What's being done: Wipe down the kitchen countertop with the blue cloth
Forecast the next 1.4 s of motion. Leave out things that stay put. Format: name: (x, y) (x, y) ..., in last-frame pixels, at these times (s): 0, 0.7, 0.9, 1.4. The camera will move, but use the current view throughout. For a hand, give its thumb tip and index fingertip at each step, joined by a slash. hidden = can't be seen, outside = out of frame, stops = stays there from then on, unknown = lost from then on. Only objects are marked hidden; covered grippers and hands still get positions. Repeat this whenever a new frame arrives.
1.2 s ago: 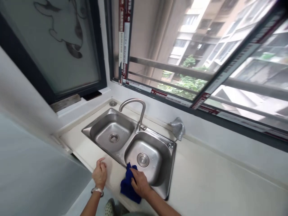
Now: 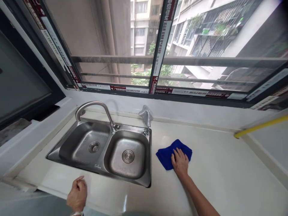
right hand: (172, 155)/(173, 149) (173, 159)/(170, 151) (173, 158)/(172, 155) (178, 145)/(179, 140)

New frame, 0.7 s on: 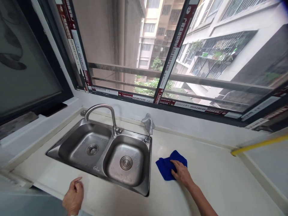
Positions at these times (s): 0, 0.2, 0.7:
blue cloth: (171, 166) (171, 165) (173, 160)
right hand: (173, 170)/(170, 161) (173, 168)/(172, 165) (180, 153)/(181, 148)

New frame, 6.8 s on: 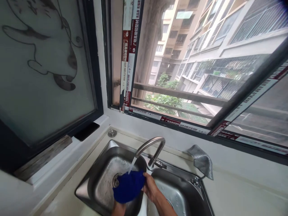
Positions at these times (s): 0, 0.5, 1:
blue cloth: (129, 186) (129, 181) (126, 178)
right hand: (141, 174)/(142, 177) (122, 184)/(125, 183) unknown

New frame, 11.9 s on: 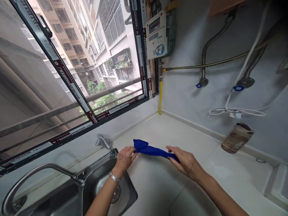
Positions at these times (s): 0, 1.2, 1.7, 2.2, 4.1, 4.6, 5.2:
blue cloth: (154, 151) (175, 192) (172, 189) (168, 207) (151, 184) (146, 164) (148, 163)
left hand: (137, 156)/(136, 154) (143, 178)/(144, 168) outside (136, 210)/(134, 211) (135, 206)/(134, 208) (129, 151)/(129, 153) (137, 184)/(134, 174)
right hand: (171, 160)/(166, 151) (219, 206)/(220, 207) (211, 210)/outside (208, 201)/(212, 213) (175, 198)/(176, 201) (156, 146)/(157, 147) (164, 180)/(162, 169)

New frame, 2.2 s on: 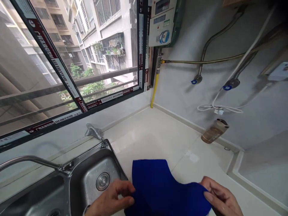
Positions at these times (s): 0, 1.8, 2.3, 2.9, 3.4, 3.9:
blue cloth: (164, 191) (143, 171) (139, 153) (139, 152) (140, 149) (148, 166)
left hand: (134, 198)/(131, 198) (127, 192)/(125, 193) (122, 142)/(121, 143) (128, 172)/(125, 163) (124, 159)/(126, 157) (125, 146)/(125, 146)
right hand: (199, 183)/(200, 192) (164, 182)/(164, 184) (149, 136)/(149, 138) (153, 167)/(152, 157) (159, 159)/(154, 153) (165, 144)/(159, 141)

